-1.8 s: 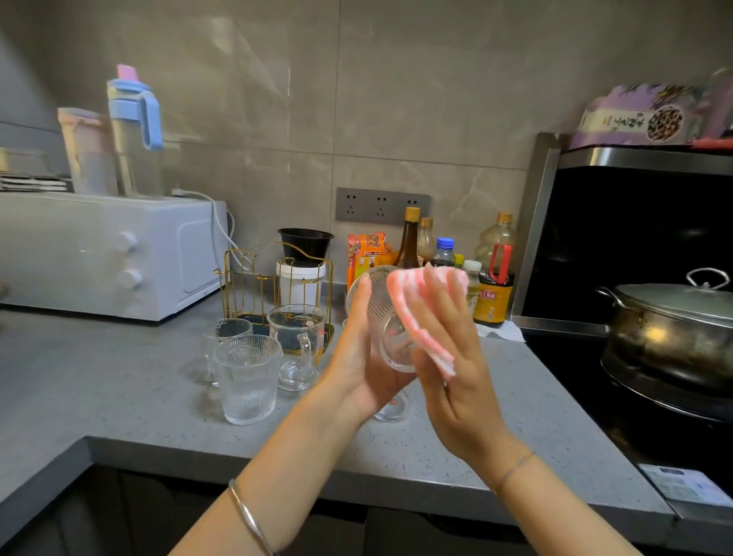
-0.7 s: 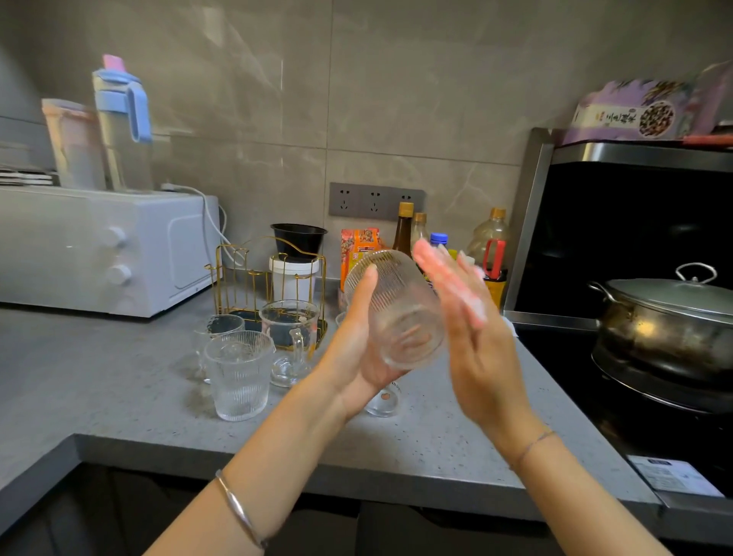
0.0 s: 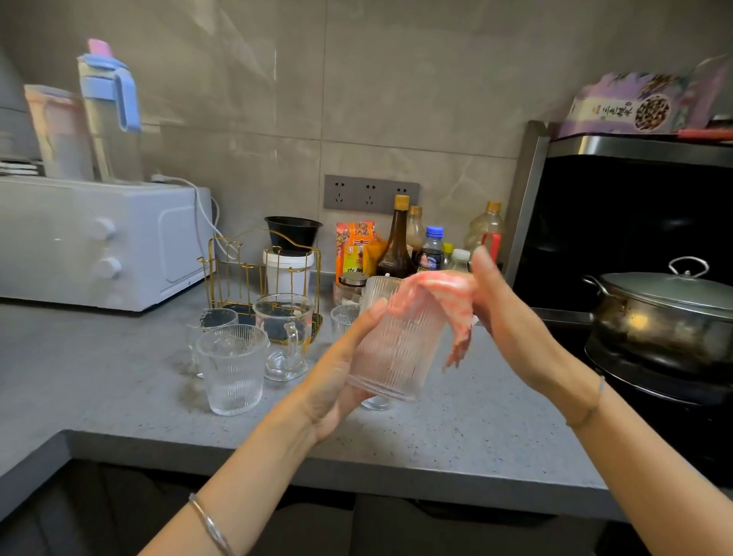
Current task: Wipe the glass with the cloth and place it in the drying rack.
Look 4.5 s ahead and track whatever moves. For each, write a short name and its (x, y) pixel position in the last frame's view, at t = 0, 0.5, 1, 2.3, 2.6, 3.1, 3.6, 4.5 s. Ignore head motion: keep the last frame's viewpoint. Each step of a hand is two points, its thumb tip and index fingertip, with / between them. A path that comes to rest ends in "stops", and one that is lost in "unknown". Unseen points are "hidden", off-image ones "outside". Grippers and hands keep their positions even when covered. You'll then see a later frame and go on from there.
clear ribbed glass: (396, 339) (409, 340) (401, 330) (418, 321) (425, 308) (422, 307) (417, 302) (420, 297)
pink and white striped cloth: (444, 303) (443, 310) (449, 328) (462, 310) (466, 291) (473, 292) (471, 278) (475, 273)
left hand: (399, 324)/(412, 321) (414, 315)/(429, 325) (419, 359)/(395, 295) (395, 303)/(417, 310) (461, 342)/(423, 290) (405, 288)/(448, 305) (408, 287)/(441, 302) (393, 272)/(447, 290)
right hand: (471, 251)/(411, 293) (423, 276)/(423, 307) (447, 266)/(427, 311) (443, 286)/(434, 301) (448, 257)/(436, 276) (462, 248)/(442, 268) (447, 235)/(440, 272) (458, 232)/(442, 263)

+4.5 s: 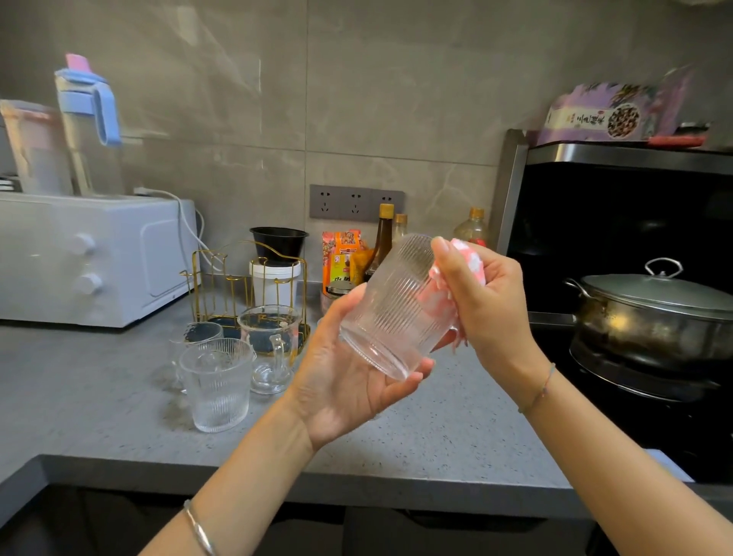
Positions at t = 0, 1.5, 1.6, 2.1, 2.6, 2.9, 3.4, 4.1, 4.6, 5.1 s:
clear ribbed glass: (401, 307) (409, 304) (418, 306) (413, 309) (428, 319) (418, 324) (377, 343) (264, 270) (212, 186) (219, 218)
pink and white striped cloth: (454, 282) (458, 283) (463, 281) (463, 281) (466, 291) (476, 312) (448, 409) (431, 406) stops
left hand: (371, 284)/(428, 299) (375, 284)/(446, 317) (396, 279)/(424, 300) (395, 280)/(451, 310) (449, 309)/(438, 311) (397, 300)/(449, 335) (359, 325)/(394, 349) (236, 244)/(298, 272) (172, 194)/(194, 219) (191, 233)/(211, 241)
right hand: (435, 242)/(422, 273) (445, 238)/(437, 276) (450, 238)/(443, 275) (447, 242)/(431, 275) (454, 247)/(442, 280) (497, 259)/(457, 278) (454, 389)/(451, 391) (263, 310)/(261, 233) (210, 202)/(222, 159) (212, 210)/(232, 192)

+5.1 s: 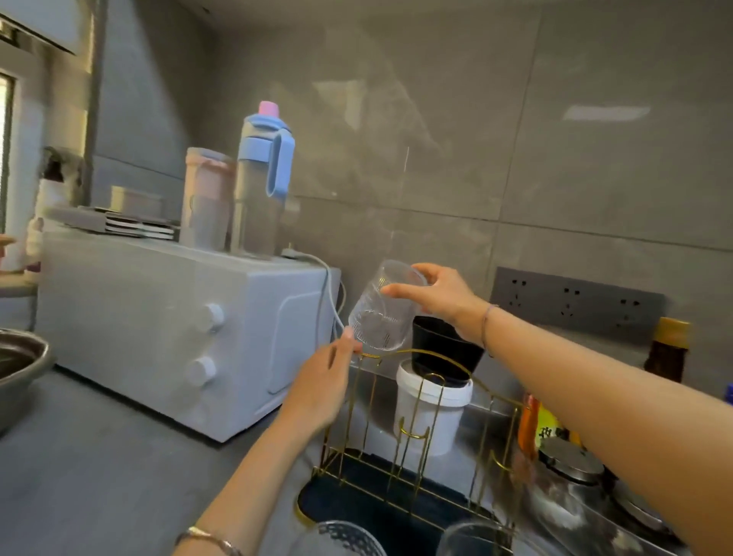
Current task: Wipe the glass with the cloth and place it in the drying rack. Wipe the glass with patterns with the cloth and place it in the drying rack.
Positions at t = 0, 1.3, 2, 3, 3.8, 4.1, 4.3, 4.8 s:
clear ribbed glass: (386, 305) (372, 399) stops
left hand: (348, 327)/(368, 338) (371, 342)/(370, 351) outside/(600, 478) unknown
right hand: (381, 292)/(406, 268) (381, 354)/(386, 340) outside/(668, 476) unknown

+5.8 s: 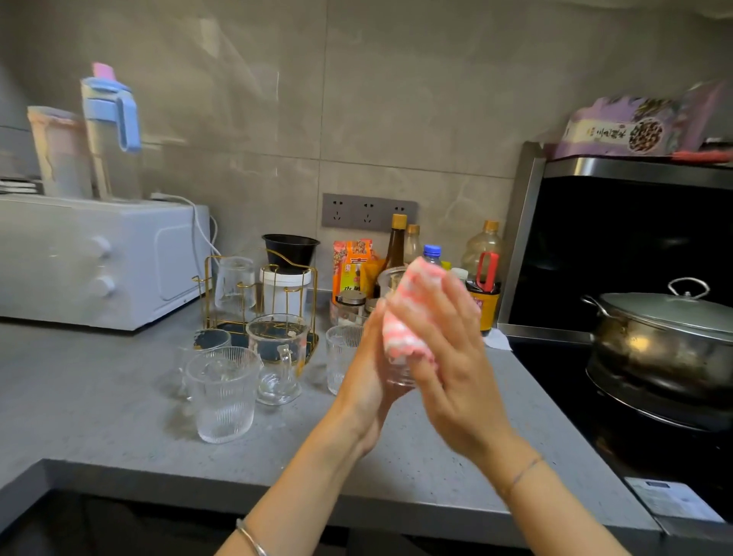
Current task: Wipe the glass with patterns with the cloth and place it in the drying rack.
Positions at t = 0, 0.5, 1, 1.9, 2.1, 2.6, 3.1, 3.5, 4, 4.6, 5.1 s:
pink and white striped cloth: (415, 312) (396, 356) (392, 355) (390, 360) (422, 302) (411, 334) (404, 364) (428, 304) (401, 348) (396, 374) (384, 364)
Hello Kitty patterned glass: (401, 326) (399, 302) (386, 306) (389, 312) (398, 331) (400, 332) (394, 327) (406, 337) (404, 331) (387, 330) (374, 339)
left hand: (379, 305)/(423, 308) (364, 289)/(421, 311) (365, 293)/(427, 313) (363, 294)/(422, 318) (375, 302)/(423, 312) (381, 302)/(430, 316) (377, 301)/(431, 322) (385, 306)/(429, 312) (369, 297)/(431, 316) (372, 301)/(436, 330) (359, 312)/(415, 325)
right hand: (412, 330)/(393, 289) (396, 382)/(370, 336) (394, 382)/(365, 337) (390, 384)/(364, 337) (422, 319)/(401, 274) (411, 351)/(393, 303) (401, 385)/(380, 337) (428, 320)/(409, 277) (403, 366)/(384, 312) (392, 401)/(367, 350) (380, 390)/(358, 342)

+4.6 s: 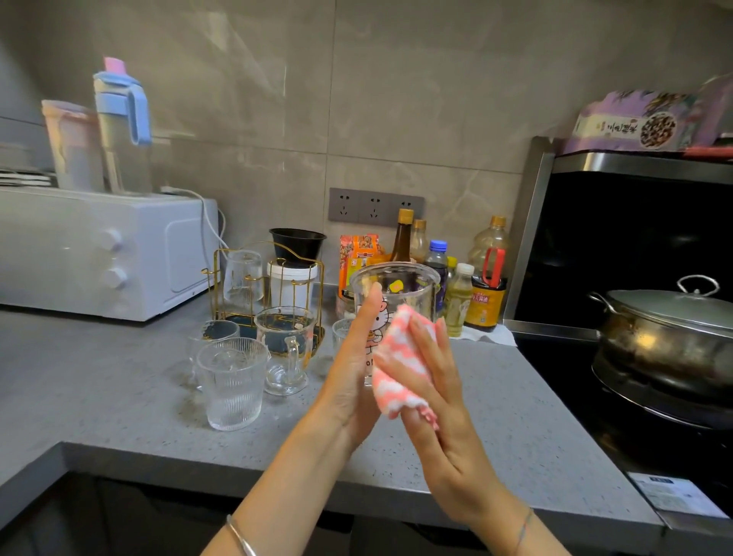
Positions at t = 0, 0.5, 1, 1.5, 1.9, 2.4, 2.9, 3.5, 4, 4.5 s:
pink and white striped cloth: (402, 362) (390, 352) (429, 308) (397, 365) (407, 341) (425, 316) (391, 399) (403, 366) (428, 322) (405, 367)
Hello Kitty patterned glass: (393, 321) (380, 330) (404, 343) (396, 325) (394, 337) (405, 341) (395, 324) (397, 327) (404, 342) (409, 326)
left hand: (378, 293)/(441, 322) (366, 303)/(420, 317) (392, 310)/(438, 325) (373, 297)/(432, 327) (366, 302)/(427, 319) (377, 305)/(432, 320) (372, 295)/(427, 324) (376, 303)/(432, 332) (391, 305)/(427, 313) (373, 301)/(429, 328)
right hand: (397, 389)/(373, 340) (386, 379)/(364, 331) (436, 326)/(438, 267) (398, 384)/(373, 337) (409, 362)/(387, 311) (430, 332)/(420, 276) (391, 419)/(365, 373) (404, 390)/(383, 334) (437, 339)/(431, 283) (405, 388)/(387, 336)

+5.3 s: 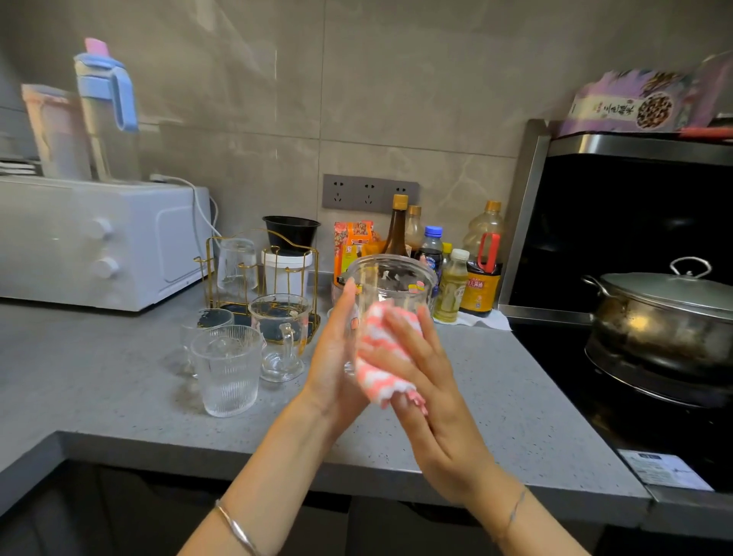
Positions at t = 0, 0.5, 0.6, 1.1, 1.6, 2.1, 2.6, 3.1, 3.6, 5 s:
pink and white striped cloth: (387, 354) (408, 343) (403, 362) (442, 290) (418, 371) (419, 363) (436, 364) (425, 365) (436, 358) (436, 362)
Hello Kitty patterned glass: (387, 312) (385, 326) (380, 324) (397, 359) (405, 378) (415, 362) (421, 361) (428, 358) (436, 365) (430, 350)
left hand: (353, 284)/(417, 308) (366, 291)/(431, 313) (358, 294)/(424, 318) (400, 329)/(420, 342) (416, 340)/(434, 367) (385, 318)/(417, 346) (378, 317)/(377, 326) (386, 305)/(423, 330) (429, 357)/(407, 326) (389, 307)/(421, 341)
right hand: (392, 370)/(367, 324) (396, 360)/(387, 306) (399, 376)/(381, 324) (439, 257)/(427, 293) (429, 403)/(405, 375) (404, 388)/(395, 365) (435, 388)/(415, 353) (413, 388)/(397, 361) (433, 366)/(405, 341) (409, 393)/(397, 355)

